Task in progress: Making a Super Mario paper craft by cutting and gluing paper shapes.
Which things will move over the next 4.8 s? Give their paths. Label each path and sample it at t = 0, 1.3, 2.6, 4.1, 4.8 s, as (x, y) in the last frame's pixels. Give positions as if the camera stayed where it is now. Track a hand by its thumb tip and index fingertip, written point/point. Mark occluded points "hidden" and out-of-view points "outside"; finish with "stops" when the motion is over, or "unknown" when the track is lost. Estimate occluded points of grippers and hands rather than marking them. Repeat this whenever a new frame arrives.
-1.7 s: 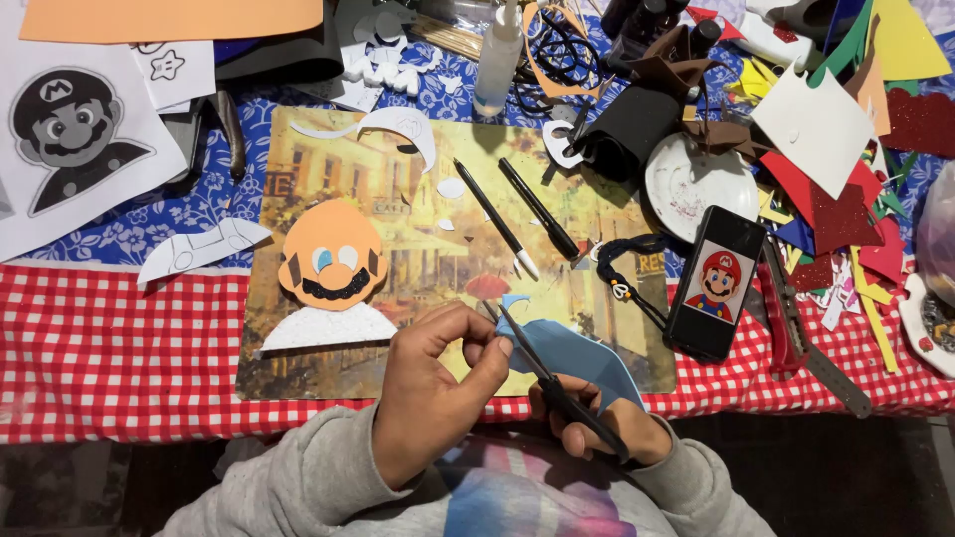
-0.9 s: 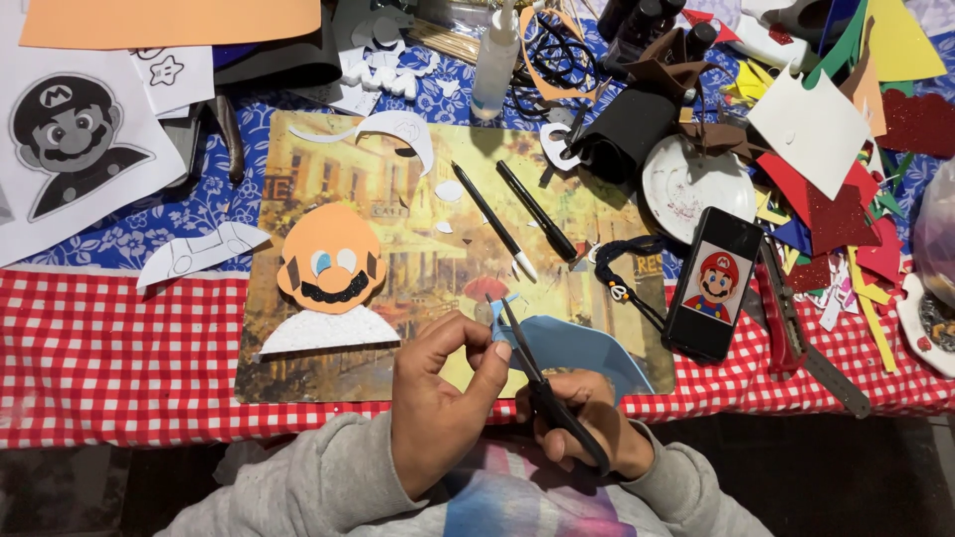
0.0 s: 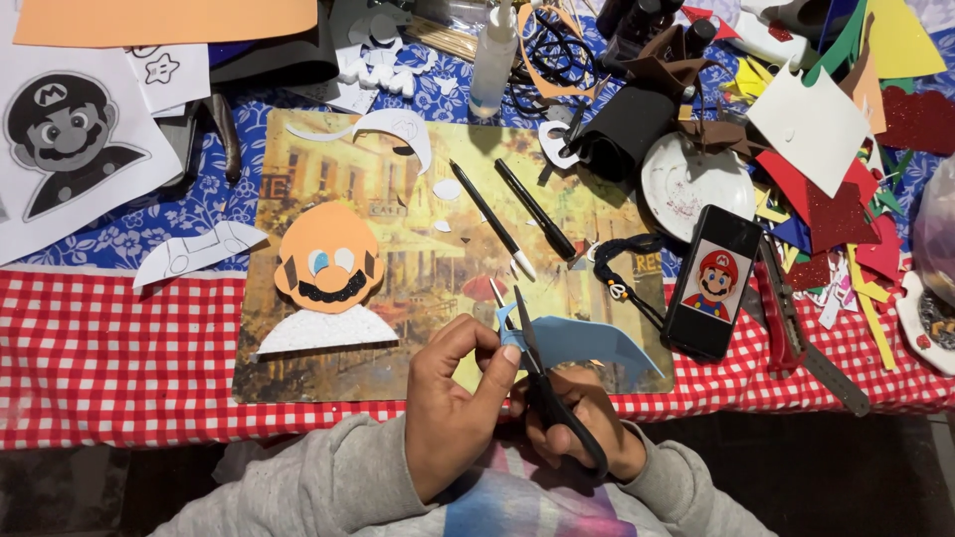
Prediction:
black-handled scissors: (539, 380) (534, 376) (612, 441) (558, 378) (557, 379)
light blue foam sheet: (579, 345) (582, 330) (526, 349) (562, 346) (561, 345)
left hand: (514, 352)/(500, 367) (517, 350)/(501, 371) (489, 331)/(466, 337) (522, 344)/(504, 329) (525, 345)/(502, 328)
right hand: (560, 439)/(518, 406) (538, 431)/(511, 407) (642, 514)/(605, 471) (571, 447)/(543, 400) (579, 446)/(536, 416)

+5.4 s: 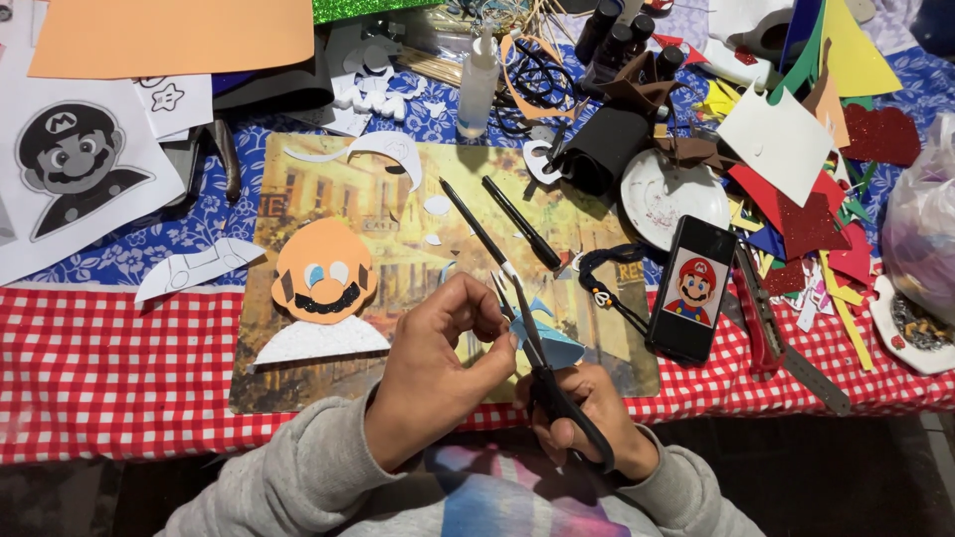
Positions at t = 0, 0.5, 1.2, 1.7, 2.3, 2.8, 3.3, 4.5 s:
light blue foam sheet: (546, 339) (550, 341) (547, 339) (548, 339) (543, 337) (542, 338) (540, 353) (532, 355)
left hand: (513, 341)/(495, 323) (513, 345)/(497, 327) (517, 344)/(515, 341) (511, 342)/(507, 344) (509, 344)/(503, 346) (507, 348)/(502, 351) (502, 350)/(495, 355) (505, 342)/(497, 347)
right hand: (564, 431)/(526, 417) (561, 439)/(535, 422) (556, 440)/(533, 413) (561, 444)/(534, 421) (561, 437)/(534, 419) (559, 442)/(532, 419) (552, 449)/(534, 420) (561, 443)/(541, 420)

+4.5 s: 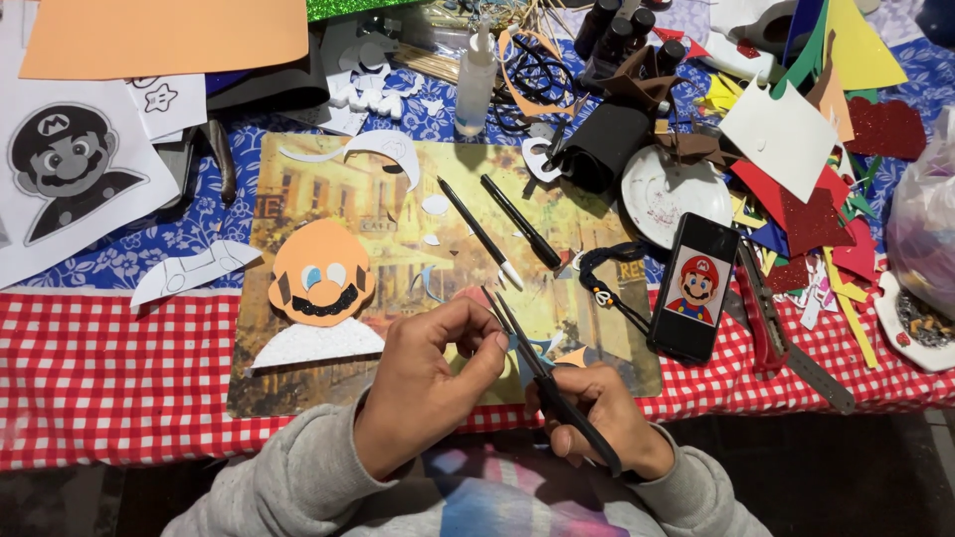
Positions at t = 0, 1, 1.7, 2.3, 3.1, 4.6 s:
black-handled scissors: (545, 383) (549, 377) (543, 293) (769, 84) (461, 234) (327, 282)
light blue foam sheet: (530, 355) (489, 299) (471, 290) (667, 93) (645, 125) (645, 125)
small blue foam eye piece: hidden (496, 324) (476, 329) (455, 328) (422, 306) (354, 301)
left hand: (502, 341)/(494, 347) (498, 334)/(490, 337) (468, 347)/(465, 324) (457, 348)/(440, 317) (415, 355)/(391, 328) (369, 348)/(359, 322)
right hand: (559, 442)/(540, 420) (552, 439)/(542, 408) (516, 321)/(538, 301) (720, 119)/(740, 113) (442, 293)/(442, 249) (365, 294)/(339, 260)

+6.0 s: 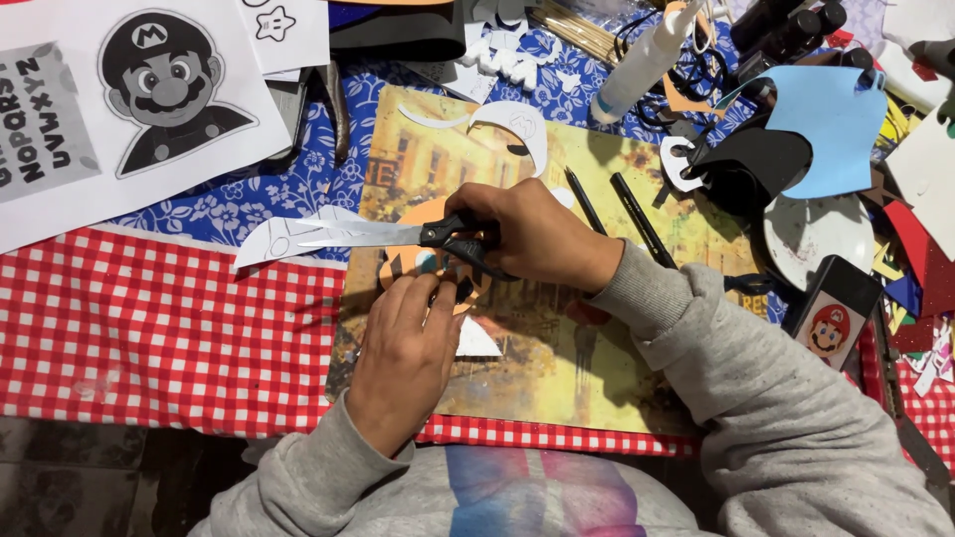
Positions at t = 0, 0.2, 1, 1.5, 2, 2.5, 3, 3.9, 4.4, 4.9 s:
black-handled scissors: (427, 234) (426, 234) (424, 236) (486, 222) (804, 285) (834, 376) (707, 456) (683, 444) (672, 438) (671, 438)
small blue foam eye piece: (449, 264) (449, 265) (450, 266) (451, 264) (456, 258) (520, 305) (612, 374) (630, 383) (628, 379) (625, 375)
left hand: (458, 320)/(450, 281) (437, 321)/(445, 279) (424, 311)/(427, 274) (407, 312)/(410, 282) (435, 260)/(445, 250) (449, 258)/(455, 246) (601, 388)/(594, 370) (612, 388)/(611, 375) stops
right hand: (465, 254)/(451, 210) (468, 252)/(450, 210) (468, 254)/(449, 211) (512, 246)/(502, 205) (766, 336)/(780, 284) (755, 384)/(770, 355) (645, 482)/(595, 401) (624, 479)/(588, 402) (620, 478)/(584, 404) (619, 474)/(581, 411)

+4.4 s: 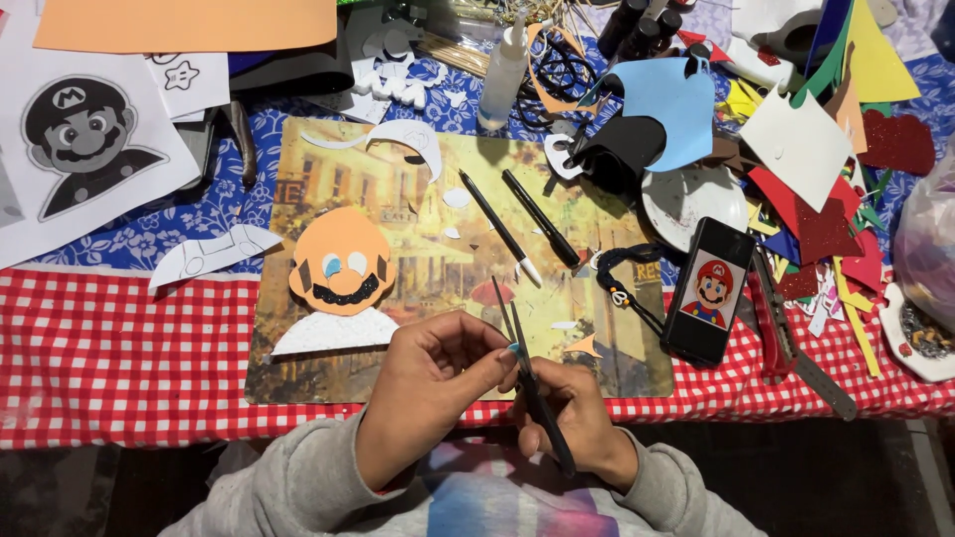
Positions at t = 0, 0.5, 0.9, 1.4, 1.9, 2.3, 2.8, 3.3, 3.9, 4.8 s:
black-handled scissors: (528, 380) (527, 380) (526, 376) (584, 336) (560, 306) (593, 284) stops
small blue foam eye piece: (515, 348) (514, 345) (519, 347) (451, 301) (418, 285) (410, 260) (426, 254) (478, 279) (495, 297) (496, 304)
Mario face cutout with white shoulders: (342, 277) (342, 277) (342, 277) (342, 277) (342, 277) (342, 277) (355, 283) (425, 305) (463, 309) (471, 319)
left hand: (506, 359)/(507, 352) (506, 358)/(507, 348) (512, 353)/(508, 344) (435, 308)/(440, 293) (410, 274)/(416, 263) (409, 271)/(406, 246) (350, 300)/(314, 262) (408, 350)/(375, 298) (494, 403)/(507, 358) (491, 408)/(502, 366)
right hand: (527, 446)/(507, 391) (526, 441)/(505, 397) (513, 428)/(501, 400) (597, 373)/(599, 314) (604, 330)/(576, 270) (417, 276)/(414, 257) (439, 260)/(434, 232) (485, 286)/(484, 265) (499, 297)/(489, 291) (503, 309)/(494, 301)

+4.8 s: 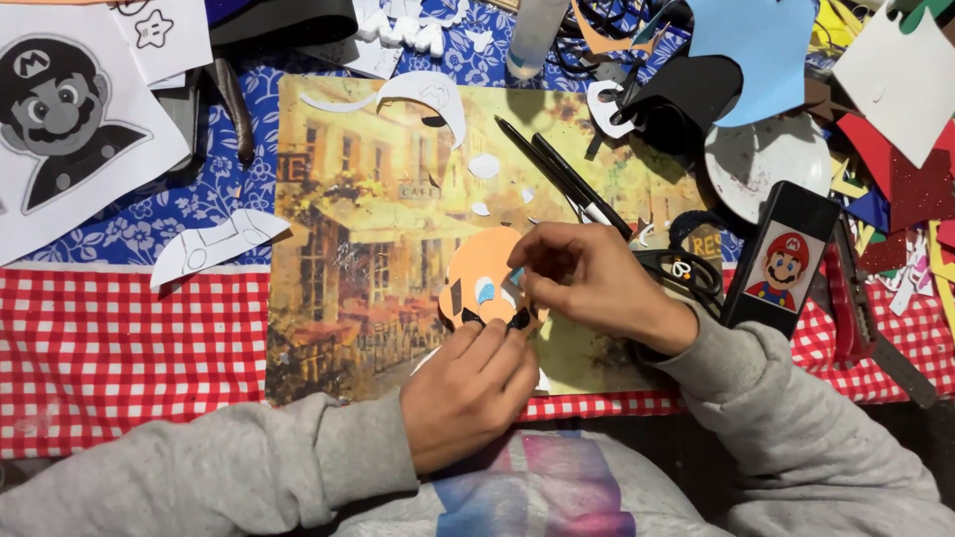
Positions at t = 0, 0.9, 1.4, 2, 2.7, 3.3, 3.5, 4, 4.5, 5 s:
small blue foam eye piece: (516, 277) (500, 303) (498, 300) (499, 304) (501, 303) (500, 302) (499, 301) (502, 304) stops
left hand: (512, 392)/(524, 348) (520, 407)/(508, 353) (521, 413)/(501, 336) (520, 411)/(502, 335) (522, 411)/(502, 337) (520, 413)/(505, 337) (518, 411)/(504, 335) (456, 339)/(476, 308) (470, 329)/(494, 295) (466, 325)/(483, 299)
right hand: (523, 281)/(514, 272) (512, 301)/(497, 292) (510, 301)/(505, 289) (510, 304)/(505, 289) (516, 309)/(513, 286) (509, 313)/(510, 286) stops

